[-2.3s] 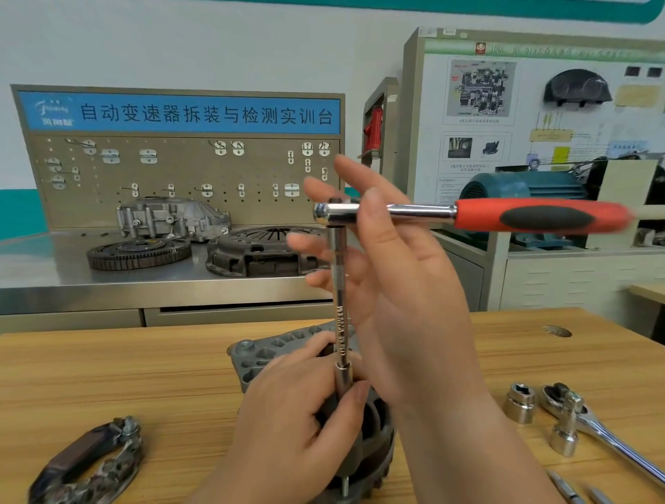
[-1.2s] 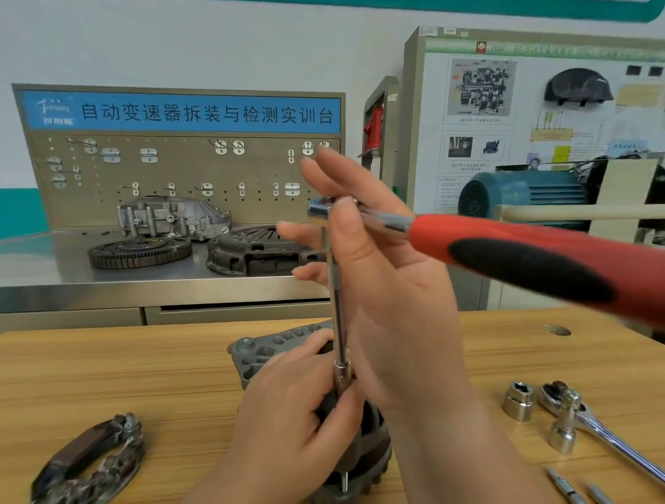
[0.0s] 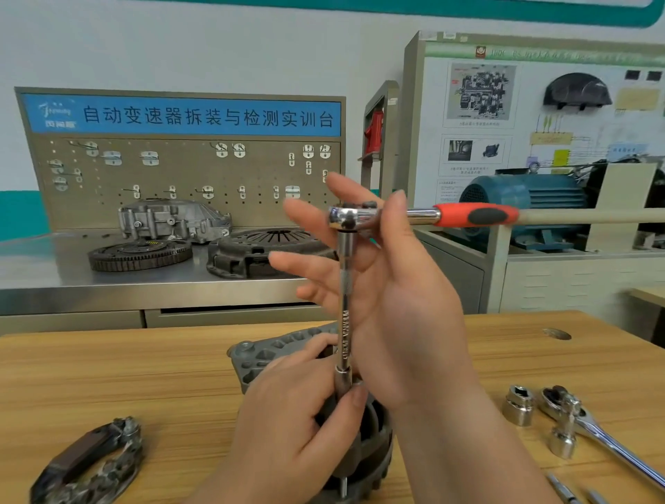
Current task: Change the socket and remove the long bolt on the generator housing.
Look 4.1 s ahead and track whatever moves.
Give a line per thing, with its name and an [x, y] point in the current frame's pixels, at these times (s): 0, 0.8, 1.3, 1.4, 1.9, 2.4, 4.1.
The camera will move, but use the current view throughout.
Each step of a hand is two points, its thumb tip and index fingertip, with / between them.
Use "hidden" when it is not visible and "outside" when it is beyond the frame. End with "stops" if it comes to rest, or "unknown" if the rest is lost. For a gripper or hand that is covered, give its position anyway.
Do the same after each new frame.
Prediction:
left hand: [366, 382]/[339, 412] [367, 378]/[348, 412] [367, 374]/[341, 409] [369, 381]/[345, 414] [372, 382]/[345, 420] [371, 380]/[345, 414] [367, 386]/[358, 414]
right hand: [387, 192]/[315, 174] [362, 194]/[321, 154] [351, 190]/[323, 145] [385, 184]/[316, 167] [389, 186]/[321, 169] [382, 193]/[322, 179] [351, 202]/[325, 157]

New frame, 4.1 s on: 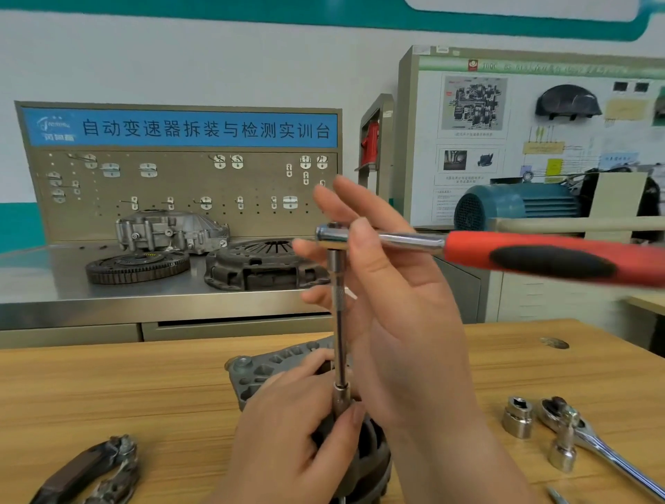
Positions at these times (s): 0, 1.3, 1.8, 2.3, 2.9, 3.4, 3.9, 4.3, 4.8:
red-handled ratchet wrench with extension and socket: [426, 243] [432, 237] [431, 239] [425, 236] [416, 232] [419, 232] [408, 231] [422, 237] [429, 237]
left hand: [365, 404]/[356, 433] [366, 398]/[338, 432] [368, 403]/[346, 434] [369, 396]/[342, 430] [366, 399]/[340, 430] [366, 400]/[341, 432] [362, 395]/[335, 431] [368, 396]/[339, 433] [366, 395]/[341, 432]
right hand: [346, 225]/[320, 182] [382, 217]/[322, 191] [374, 221]/[322, 192] [359, 222]/[318, 189] [368, 226]/[331, 182] [379, 215]/[324, 189] [368, 217]/[312, 198] [377, 212]/[317, 198] [372, 215]/[317, 189]

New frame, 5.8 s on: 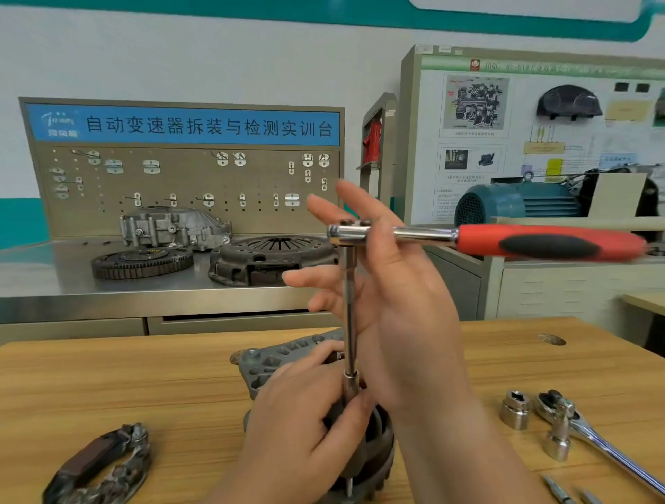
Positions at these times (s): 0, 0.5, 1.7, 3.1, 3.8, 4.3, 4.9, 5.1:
red-handled ratchet wrench with extension and socket: [439, 235] [422, 231] [462, 113] outside outside outside outside outside
long steel bolt: [349, 485] [349, 485] [360, 435] [402, 473] [176, 343] [461, 444] [469, 454] [469, 459]
left hand: [373, 386]/[353, 419] [371, 387]/[383, 374] [369, 304]/[401, 328] [392, 452]/[359, 492] [169, 336]/[163, 366] [447, 436]/[460, 465] [468, 451]/[450, 458] [481, 422]/[478, 444]
right hand: [370, 216]/[326, 187] [387, 215]/[324, 218] [427, 332]/[402, 289] outside [654, 368]/outside [602, 431]/outside [578, 427]/[602, 457] [563, 427]/[600, 462]

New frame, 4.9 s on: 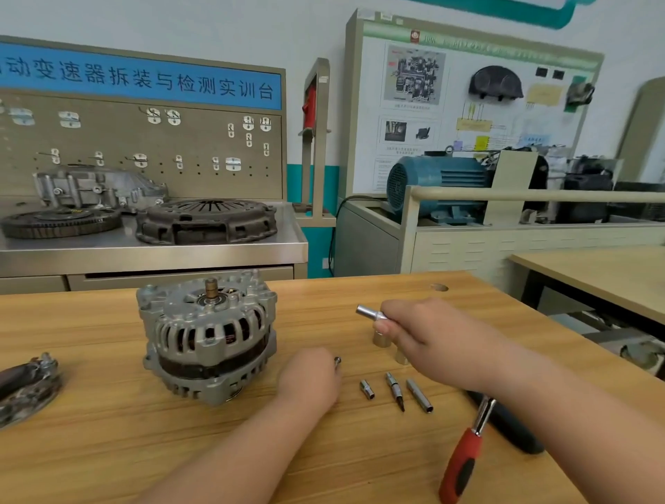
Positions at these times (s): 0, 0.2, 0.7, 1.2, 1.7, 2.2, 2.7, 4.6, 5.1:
red-handled ratchet wrench with extension and socket: [483, 414] [477, 406] [388, 340] [336, 199] [379, 188] [360, 191] [319, 197] [268, 193] [285, 200]
long steel bolt: [337, 363] [335, 366] [329, 374] [329, 374] [329, 374] [329, 374] [329, 374] [329, 374] hidden
gray metal generator: [208, 335] [208, 335] [208, 335] [208, 335] [211, 322] [216, 330] [212, 332] [191, 313] [191, 313]
left hand: [337, 361]/[325, 369] [339, 335]/[337, 352] [280, 285]/[274, 323] [208, 239]/[225, 269] [257, 338]/[230, 257] [210, 361]/[189, 263] [183, 361]/[199, 271] [236, 212]/[241, 239] [250, 225]/[269, 240]
right hand: [367, 319]/[385, 338] [359, 320]/[382, 341] [261, 317]/[275, 309] [225, 223]/[225, 205] [282, 214]/[277, 219] [276, 242]/[273, 244] [250, 271]/[250, 276] [224, 170]/[205, 176] unknown

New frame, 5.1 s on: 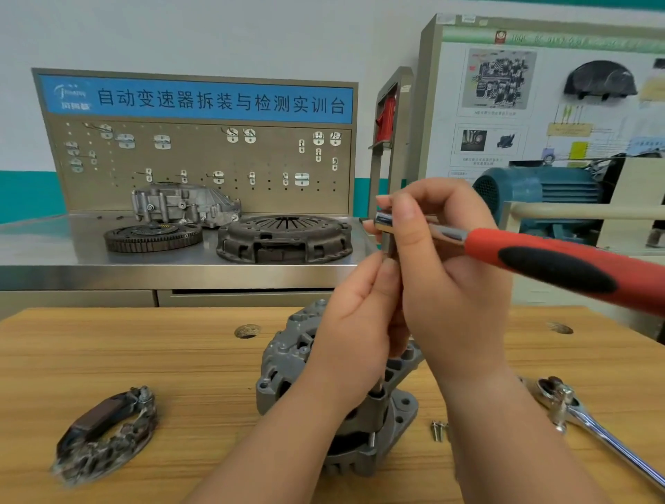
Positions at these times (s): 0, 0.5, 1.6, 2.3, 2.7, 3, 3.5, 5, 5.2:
red-handled ratchet wrench with extension and socket: [449, 234] [486, 235] [446, 219] [466, 223] [443, 216] [451, 218] [448, 219] [441, 227] [453, 218]
left hand: [396, 265]/[422, 286] [414, 294]/[397, 329] [387, 310]/[397, 337] [387, 314]/[402, 340] [380, 329]/[389, 356] [384, 327]/[395, 347] [387, 332]/[393, 351] stops

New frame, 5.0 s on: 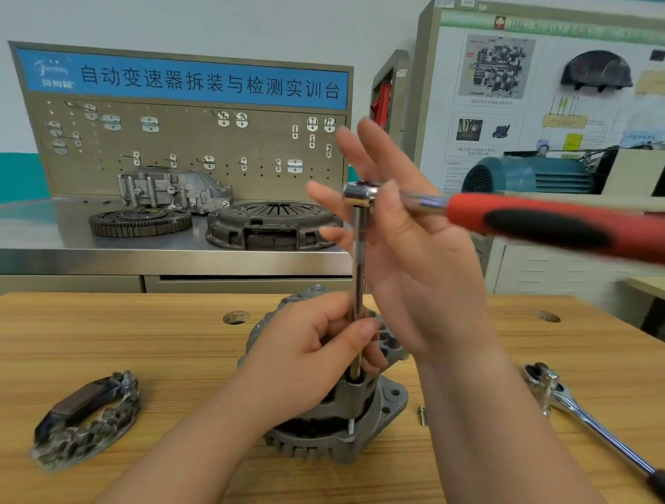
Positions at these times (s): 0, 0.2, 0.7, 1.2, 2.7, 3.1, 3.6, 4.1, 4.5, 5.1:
red-handled ratchet wrench with extension and socket: [431, 204] [444, 195] [446, 195] [440, 193] [452, 194] [457, 195] [438, 205] [418, 203] [455, 196] [440, 203]
right hand: [365, 173]/[354, 127] [408, 170]/[351, 152] [402, 164]/[351, 150] [396, 164]/[351, 153] [393, 168]/[366, 142] [427, 169]/[353, 150] [374, 180]/[366, 142] [368, 181]/[361, 141] [389, 164]/[371, 138] [382, 177]/[354, 149]

